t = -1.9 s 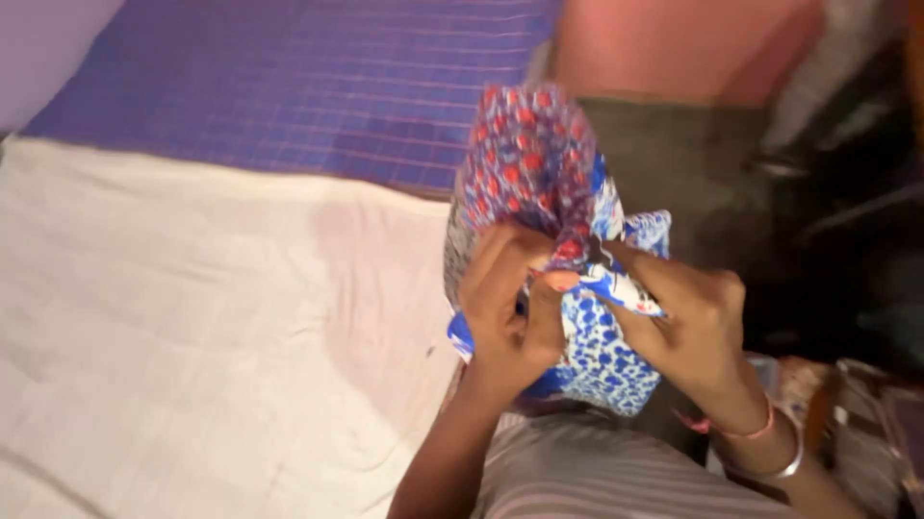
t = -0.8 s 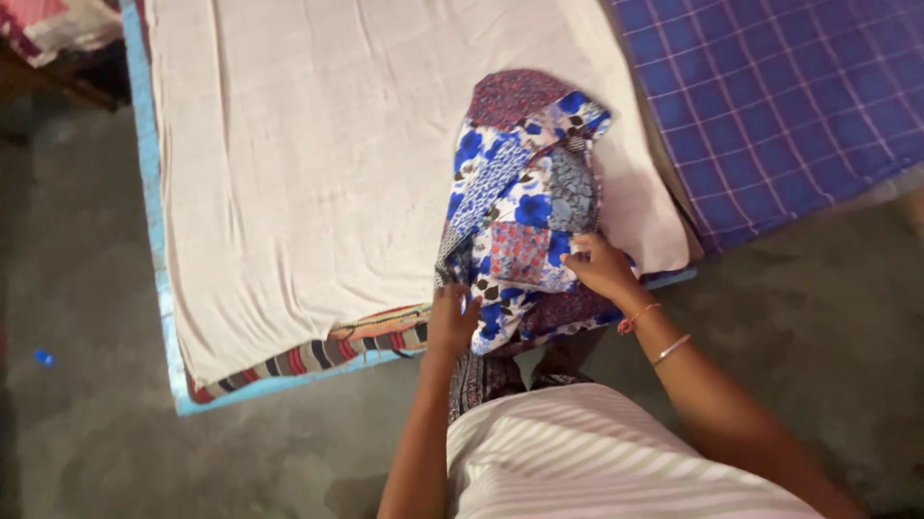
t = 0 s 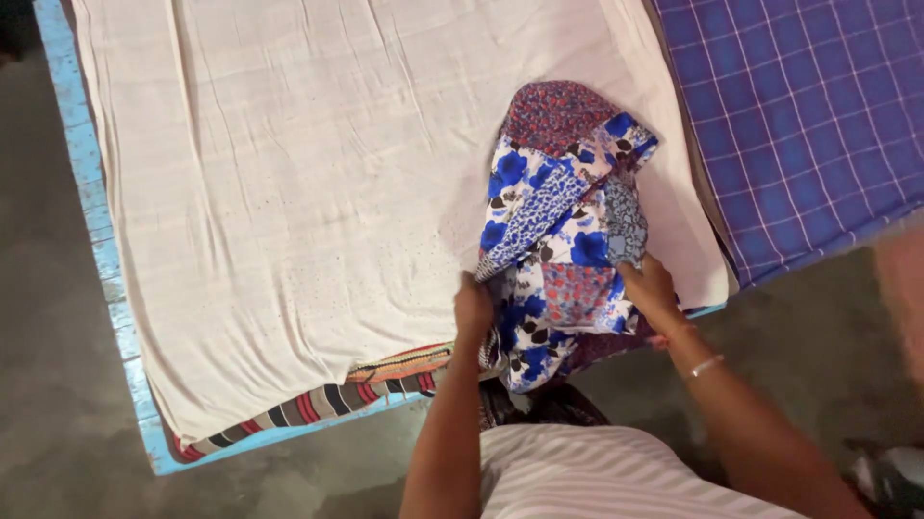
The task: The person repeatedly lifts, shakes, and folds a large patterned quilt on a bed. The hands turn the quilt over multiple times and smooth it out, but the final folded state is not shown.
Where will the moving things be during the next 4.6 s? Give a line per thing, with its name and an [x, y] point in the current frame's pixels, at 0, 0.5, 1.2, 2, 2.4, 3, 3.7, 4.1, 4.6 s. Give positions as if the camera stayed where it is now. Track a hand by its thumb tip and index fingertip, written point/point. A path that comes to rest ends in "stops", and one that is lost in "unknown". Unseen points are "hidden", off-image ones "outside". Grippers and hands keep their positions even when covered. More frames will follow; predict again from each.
blue floral patchwork quilt: [560, 231] [542, 189] [551, 258] [522, 257] [513, 242] [543, 278] [520, 290] [509, 264] [527, 277]
left hand: [481, 284]/[473, 279] [285, 151]/[273, 140] [403, 255]/[403, 267] [550, 303]/[537, 293] [569, 335]/[560, 315] [495, 344]/[513, 324] [430, 404]/[428, 370] [559, 377]/[538, 348] [550, 330]/[535, 300]
right hand: [619, 267]/[623, 265] outside/[762, 4] [657, 199]/[659, 185] [628, 251]/[625, 243] [625, 315]/[630, 285] [579, 335]/[573, 328] [609, 314]/[620, 296] [633, 314]/[670, 272] [660, 281]/[665, 278]

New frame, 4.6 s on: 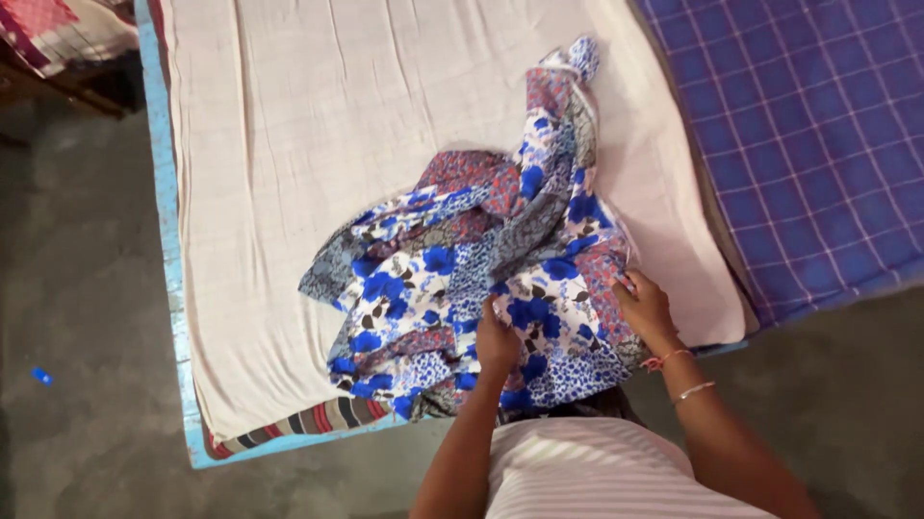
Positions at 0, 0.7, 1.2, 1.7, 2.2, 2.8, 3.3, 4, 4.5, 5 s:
blue floral patchwork quilt: [484, 274] [552, 216] [540, 250] [526, 254] [531, 252] [533, 253] [533, 260] [519, 254] [500, 251] [514, 246]
left hand: [506, 327]/[493, 297] [640, 237]/[622, 220] [624, 210]/[608, 213] [627, 238]/[622, 244] [650, 249]/[646, 247] [644, 244]/[639, 245] [612, 248]/[615, 252] [576, 240]/[534, 232] [562, 288]/[562, 275] [563, 267]/[545, 244]
right hand: [611, 282]/[621, 280] [796, 111]/[801, 105] [689, 280]/[674, 257] [660, 232]/[655, 232] [665, 209]/[649, 198] [671, 225]/[663, 242] [653, 210]/[636, 204] [607, 289]/[588, 284] [613, 217]/[622, 207] [580, 248]/[577, 248]

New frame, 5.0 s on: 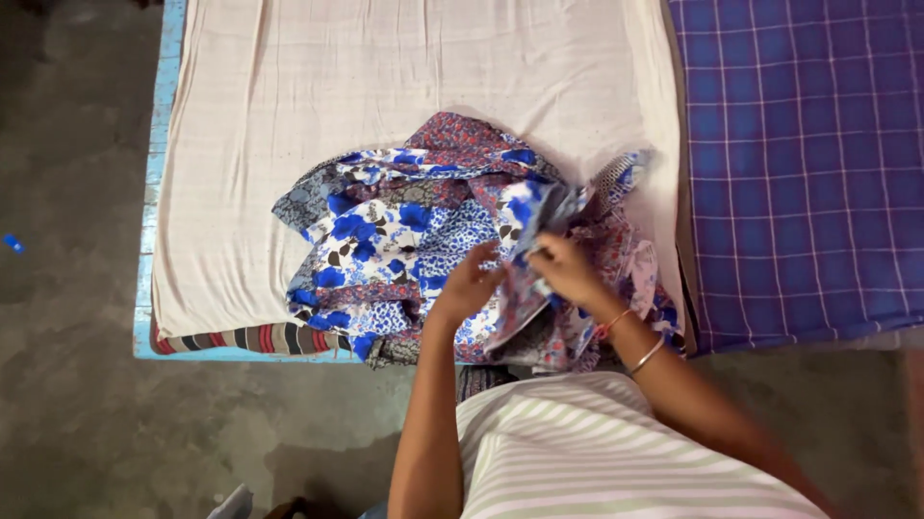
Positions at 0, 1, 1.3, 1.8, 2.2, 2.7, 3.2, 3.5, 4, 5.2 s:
blue floral patchwork quilt: [465, 238] [466, 240] [474, 249] [465, 250] [468, 243] [487, 236] [495, 256] [489, 261] [493, 258] [538, 212]
left hand: [504, 270]/[496, 244] [460, 249]/[433, 253] [337, 261]/[342, 256] [421, 268]/[397, 249] [522, 253]/[504, 246] [485, 209]/[488, 211] [372, 246]/[368, 245] [464, 295]/[419, 260] [487, 257]/[476, 261] [513, 266]/[481, 231]
right hand: [529, 257]/[527, 257] [547, 231]/[544, 231] [673, 136]/[670, 138] [587, 217]/[600, 192] [532, 245]/[537, 215] [619, 140]/[613, 143] [735, 145]/[716, 147] [576, 222]/[586, 183] [545, 229]/[544, 229] [553, 287]/[551, 247]

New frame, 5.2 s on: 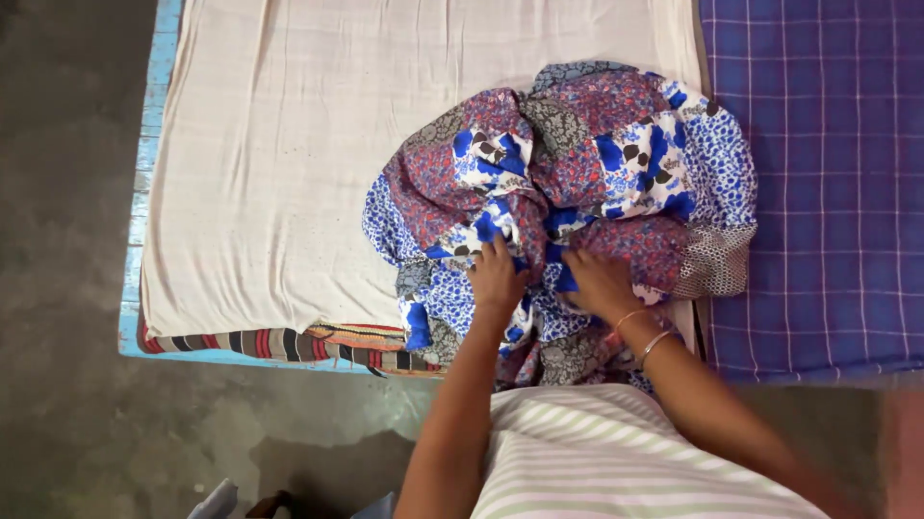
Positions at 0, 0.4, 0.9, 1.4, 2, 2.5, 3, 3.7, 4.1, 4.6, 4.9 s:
blue floral patchwork quilt: [556, 216] [564, 209] [569, 229] [570, 216] [560, 235] [559, 223] [569, 223] [558, 222] [555, 213] [556, 228] [540, 214]
left hand: [526, 273]/[494, 232] [543, 248]/[519, 241] [339, 244]/[336, 253] [513, 284]/[494, 247] [399, 270]/[401, 256] [412, 324]/[391, 305] [501, 292]/[494, 269] [452, 300]/[428, 309] [498, 258]/[464, 239] [397, 236]/[398, 244] [317, 238]/[329, 237]
right hand: [567, 297]/[567, 254] [594, 241]/[584, 228] [838, 194]/[829, 176] [568, 288]/[573, 239] [684, 205]/[673, 182] [659, 280]/[657, 266] [567, 276]/[565, 258] [588, 314]/[591, 307] [537, 259]/[541, 236] [539, 256]/[543, 256] [687, 164]/[678, 171]

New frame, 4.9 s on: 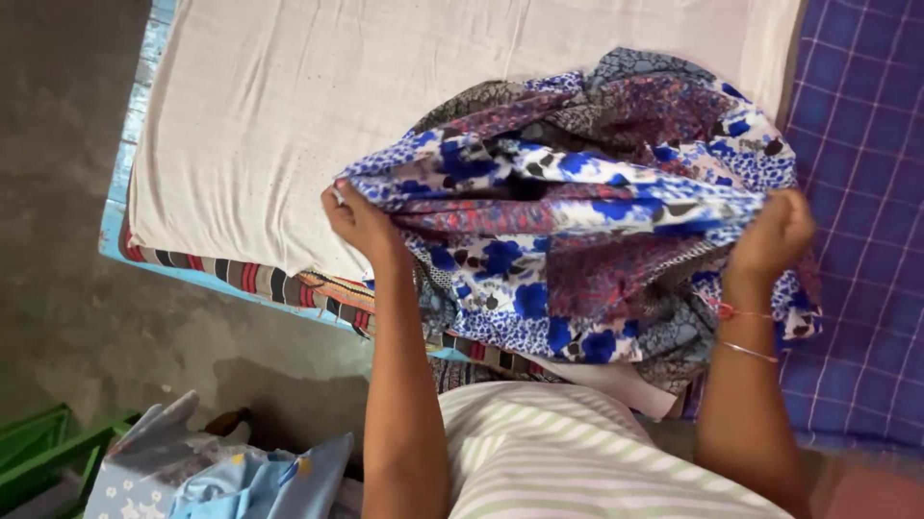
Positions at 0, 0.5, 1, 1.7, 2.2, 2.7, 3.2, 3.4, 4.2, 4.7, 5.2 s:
blue floral patchwork quilt: [592, 216] [599, 216] [595, 224] [595, 210] [605, 222] [598, 221] [597, 230] [602, 232] [589, 250] [588, 234] [583, 248]
left hand: [340, 182]/[353, 183] [440, 199]/[418, 176] [468, 196]/[465, 196] [401, 226]/[392, 240] [549, 205]/[506, 162] [463, 155]/[459, 145] [396, 163]/[398, 178] [452, 216]/[413, 198] [428, 156]/[426, 160] [313, 187]/[312, 189] [562, 262]/[569, 196]
right hand: [766, 199]/[751, 204] [632, 211]/[653, 185] [589, 211]/[588, 204] [707, 256]/[705, 259] [569, 226]/[609, 169] [659, 184]/[657, 183] [803, 211]/[793, 224] [743, 242]/[745, 230] [814, 138]/[805, 133] [844, 218]/[852, 220] [623, 269]/[627, 229]

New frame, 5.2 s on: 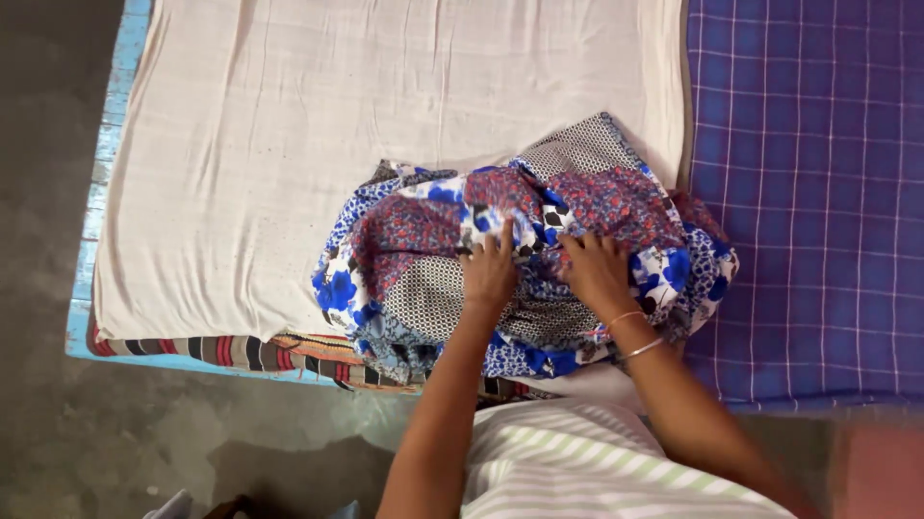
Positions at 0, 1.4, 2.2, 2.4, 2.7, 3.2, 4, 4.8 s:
blue floral patchwork quilt: [527, 259] [498, 225] [496, 222] [502, 227] [499, 221] [505, 244] [490, 236] [464, 229]
left hand: [513, 278]/[505, 217] [484, 280]/[474, 260] [282, 154]/[274, 151] [382, 204]/[372, 200] [502, 313]/[484, 271] [370, 255]/[367, 241] [463, 186]/[469, 192] [260, 143]/[279, 149]
right hand: [564, 271]/[559, 234] [554, 270]/[556, 244] [689, 86]/[690, 87] [606, 190]/[614, 175] [560, 300]/[550, 254] [707, 144]/[705, 135] [568, 129]/[590, 84] [607, 70]/[601, 43]

